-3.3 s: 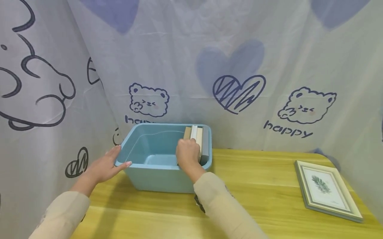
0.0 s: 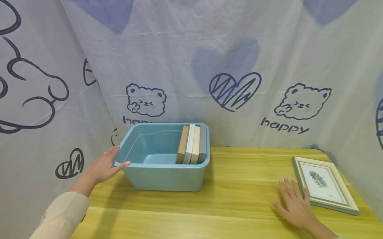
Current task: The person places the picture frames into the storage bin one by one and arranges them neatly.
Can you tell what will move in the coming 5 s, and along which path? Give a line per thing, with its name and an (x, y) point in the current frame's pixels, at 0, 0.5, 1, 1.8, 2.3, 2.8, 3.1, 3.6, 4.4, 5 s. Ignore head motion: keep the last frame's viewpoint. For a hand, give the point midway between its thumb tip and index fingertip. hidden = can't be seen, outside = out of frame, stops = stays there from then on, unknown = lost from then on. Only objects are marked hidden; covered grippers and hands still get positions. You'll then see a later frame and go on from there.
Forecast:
cream and gold picture frame with leaf print: (323, 183) (323, 183) (323, 183) (322, 183) (319, 185) (312, 186) (306, 188) (296, 189) (281, 190) (280, 190)
right hand: (270, 185) (290, 196) (305, 197) (309, 197) (304, 199) (292, 199) (283, 200) (271, 201) (248, 198) (239, 193)

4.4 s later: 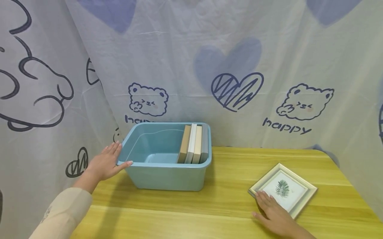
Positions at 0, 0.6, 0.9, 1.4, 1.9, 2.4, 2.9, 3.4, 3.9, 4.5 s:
right hand: (249, 198) (241, 193) (238, 189) (249, 170) (284, 162) (299, 172) (302, 180) (300, 183) (299, 187) (300, 190)

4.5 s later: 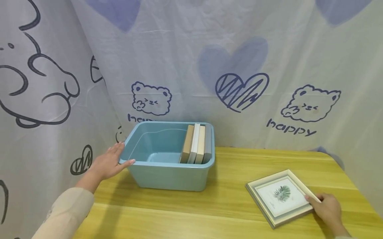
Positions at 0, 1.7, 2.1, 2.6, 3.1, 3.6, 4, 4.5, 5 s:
cream and gold picture frame with leaf print: (282, 197) (283, 188) (279, 184) (278, 178) (277, 168) (272, 157) (268, 145) (259, 124) (238, 113)
right hand: (304, 193) (296, 171) (293, 165) (289, 158) (289, 146) (283, 134) (280, 120) (270, 99) (254, 83)

